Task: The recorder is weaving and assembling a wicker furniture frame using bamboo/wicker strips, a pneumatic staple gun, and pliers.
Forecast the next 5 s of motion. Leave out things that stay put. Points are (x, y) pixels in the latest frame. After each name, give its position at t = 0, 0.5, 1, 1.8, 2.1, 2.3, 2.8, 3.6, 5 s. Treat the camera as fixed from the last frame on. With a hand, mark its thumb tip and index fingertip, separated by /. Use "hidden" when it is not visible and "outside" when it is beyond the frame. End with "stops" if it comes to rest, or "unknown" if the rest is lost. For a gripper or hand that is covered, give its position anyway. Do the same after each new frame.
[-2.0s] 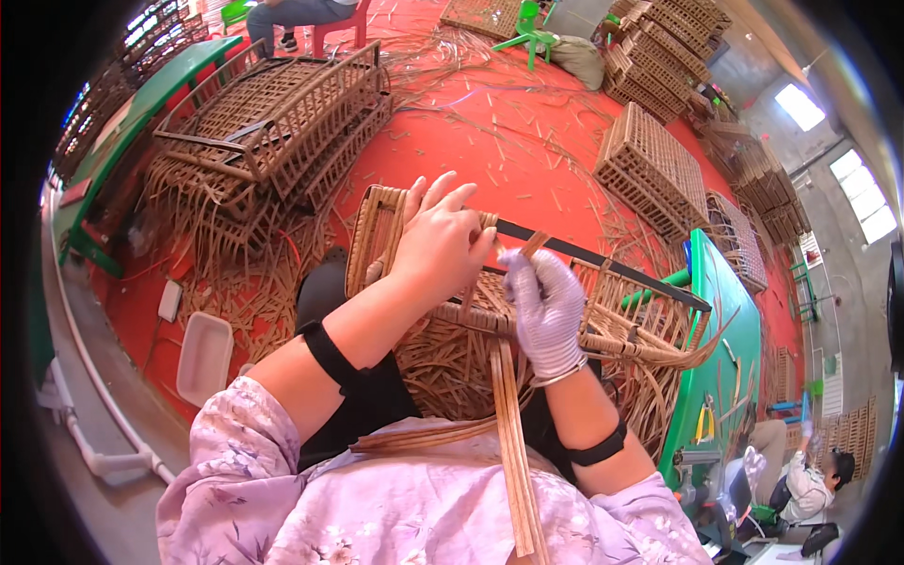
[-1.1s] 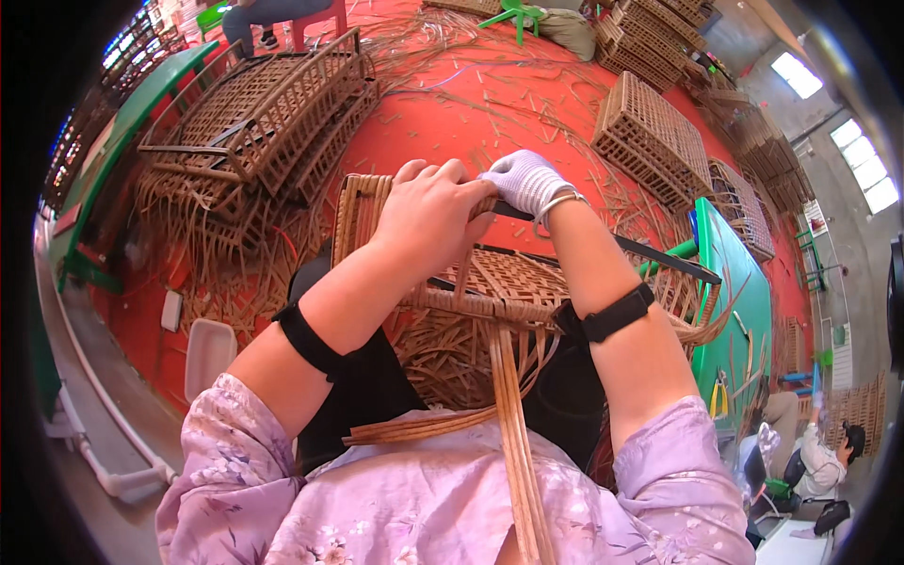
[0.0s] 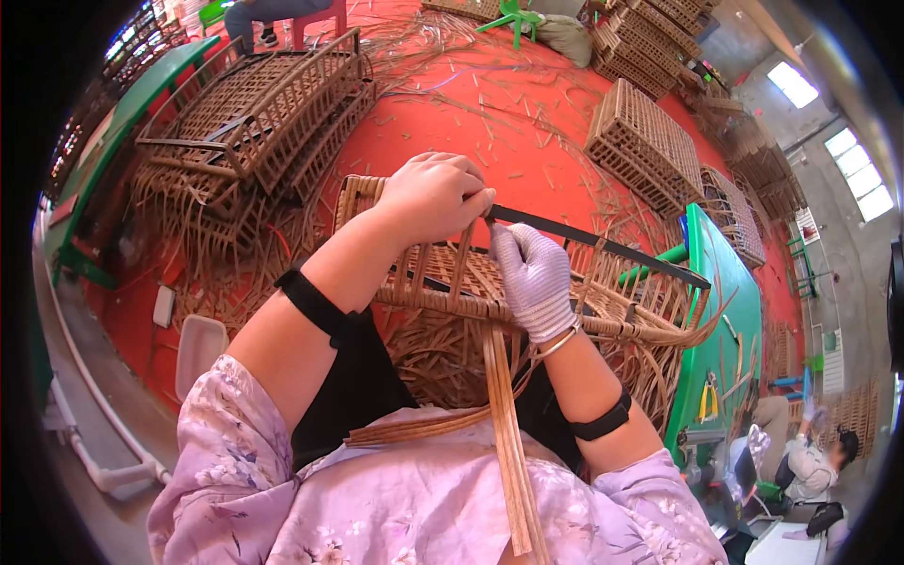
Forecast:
single brown wicker strip: (490, 226) (494, 201) (489, 202) (494, 238) (496, 185) (500, 165) (515, 229) (502, 224) (507, 228)
left hand: (489, 199)/(474, 202) (483, 194)/(472, 198) (487, 218)/(493, 197) (484, 211)/(477, 179) (483, 214)/(474, 181) (482, 214)/(475, 181) (465, 234)/(444, 236) (472, 232)/(461, 236) (473, 207)/(459, 216)
right hand: (497, 228)/(498, 249) (500, 171)/(515, 191) (489, 180)/(497, 197) (497, 261)/(511, 273) (498, 190)/(500, 198) (493, 181)/(484, 191) (509, 240)/(496, 238) (496, 239)/(484, 238) (496, 255)/(491, 257)

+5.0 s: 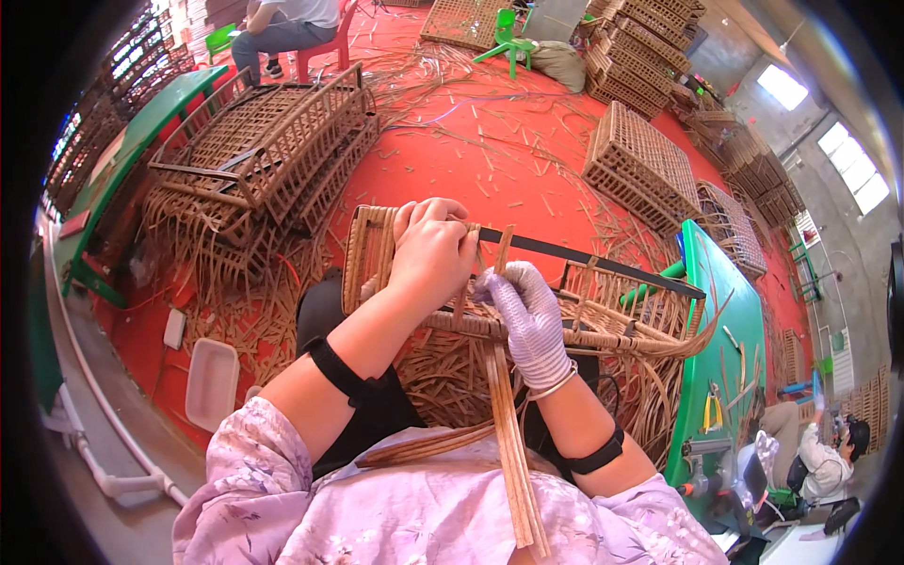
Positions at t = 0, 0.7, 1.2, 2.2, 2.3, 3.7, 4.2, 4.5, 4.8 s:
single brown wicker strip: (503, 254) (506, 246) (524, 236) (479, 231) (477, 234) (495, 246) (493, 247) (497, 238) (492, 238)
left hand: (472, 236)/(460, 245) (481, 229)/(469, 224) (479, 226)/(470, 225) (482, 239)/(481, 221) (480, 239)/(475, 223) (482, 237)/(476, 238) (484, 242)/(479, 239) (483, 238)/(475, 236) (491, 248)/(494, 232)
right hand: (493, 279)/(489, 281) (497, 270)/(491, 268) (515, 251)/(508, 248) (476, 212)/(489, 213) (489, 186)/(497, 188) (501, 224)/(519, 243) (504, 238)/(520, 255) (497, 214)/(514, 232) (489, 215)/(503, 231)

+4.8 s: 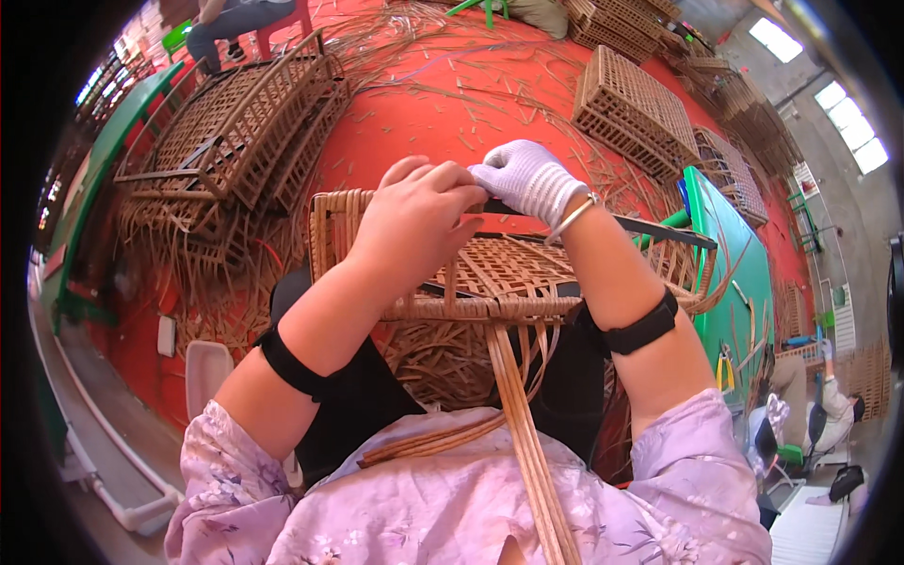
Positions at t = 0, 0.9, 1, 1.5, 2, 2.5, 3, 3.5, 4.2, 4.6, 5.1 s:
wicker frame with black metal rim: (506, 266) (522, 271) (537, 273) (545, 275) (543, 273) (547, 271) (548, 268) (549, 275) (561, 272) (551, 271) (536, 270)
single brown wicker strip: (475, 198) (470, 205) (479, 190) (466, 207) (467, 222) (465, 212) (470, 197) (469, 203) (479, 206) (485, 207) (493, 208)
gray pneumatic staple gun: (734, 415) (734, 415) (734, 415) (734, 415) (734, 415) (734, 415) (734, 415) (734, 415) (734, 415) (726, 441) (726, 448)
left hand: (472, 211)/(475, 191) (461, 212)/(459, 185) (479, 206)/(472, 182) (471, 212)/(468, 191) (462, 226)/(477, 192) (472, 220)/(477, 194) (485, 210)/(470, 196) (493, 202)/(472, 199) (482, 197)/(436, 198) (501, 205)/(477, 201) (511, 210)/(488, 201)
right hand: (469, 170)/(488, 187) (478, 238)/(480, 223) (468, 238)/(477, 206) (470, 221)/(459, 222) (489, 224)/(471, 237) (495, 228)/(476, 233) (596, 308)/(575, 304) (721, 425)/(710, 425) (718, 475)/(706, 467) (737, 431)/(719, 432) (739, 431)/(732, 432)

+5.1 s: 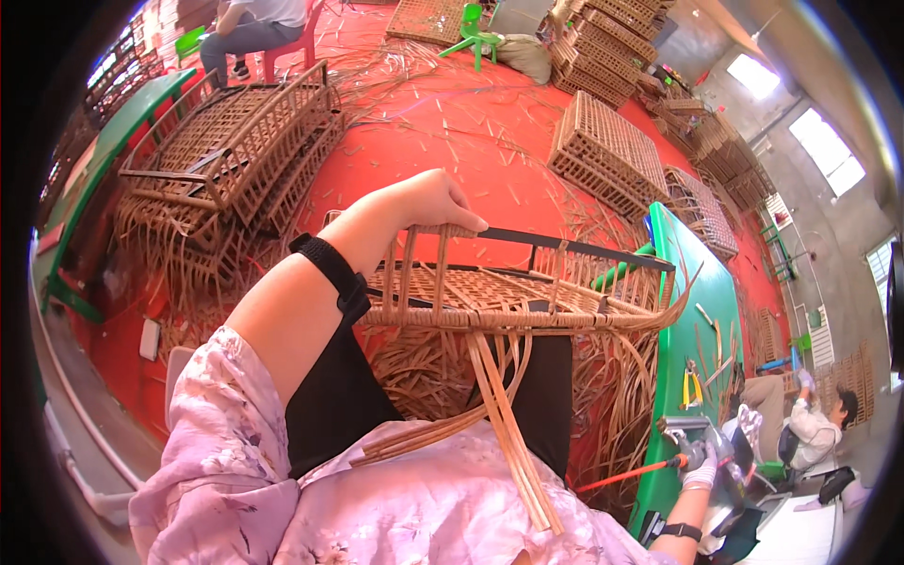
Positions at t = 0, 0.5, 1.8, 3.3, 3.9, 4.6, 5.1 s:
wicker frame with black metal rim: (503, 284) (499, 280) (485, 281) (485, 282) (499, 284) (511, 286) (514, 279)
gray pneumatic staple gun: (692, 438) (741, 381) (526, 256) (535, 258) (673, 305) (683, 458) (682, 433)
left hand: (481, 232)/(462, 225) (480, 229)/(461, 227) (488, 222)/(465, 245) (488, 224)/(466, 247) (477, 208)/(450, 239) (437, 186)/(425, 200) (434, 179)/(425, 197)
right hand: (711, 440)/(704, 441) (732, 393)/(737, 387) (557, 313)/(568, 301) (550, 316)/(558, 299) (658, 345)/(664, 336) (691, 457)/(685, 459) (712, 426)/(703, 444)

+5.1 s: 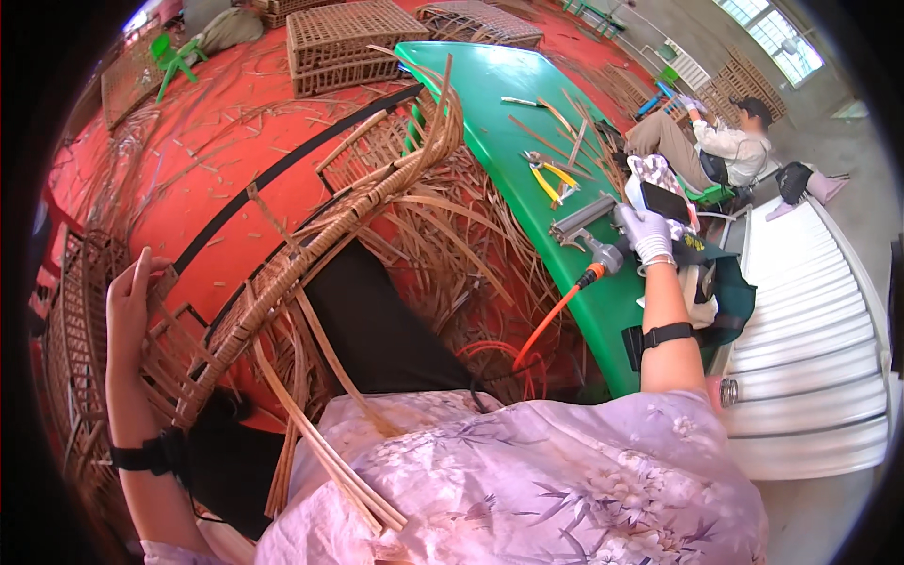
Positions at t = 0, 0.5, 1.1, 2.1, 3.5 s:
wicker frame with black metal rim: (282, 243) (271, 255) (233, 287) (227, 296) (235, 292)
yellow-handled pliers: (548, 177) (548, 177) (503, 114) (256, 217) (246, 225)
left hand: (146, 252)/(162, 265) (149, 265)/(167, 277) (166, 250)/(187, 262) stops
right hand: (619, 206)/(626, 226) (540, 193)/(569, 185) (490, 128)/(492, 97) (274, 228)/(253, 188) (262, 234)/(240, 193)

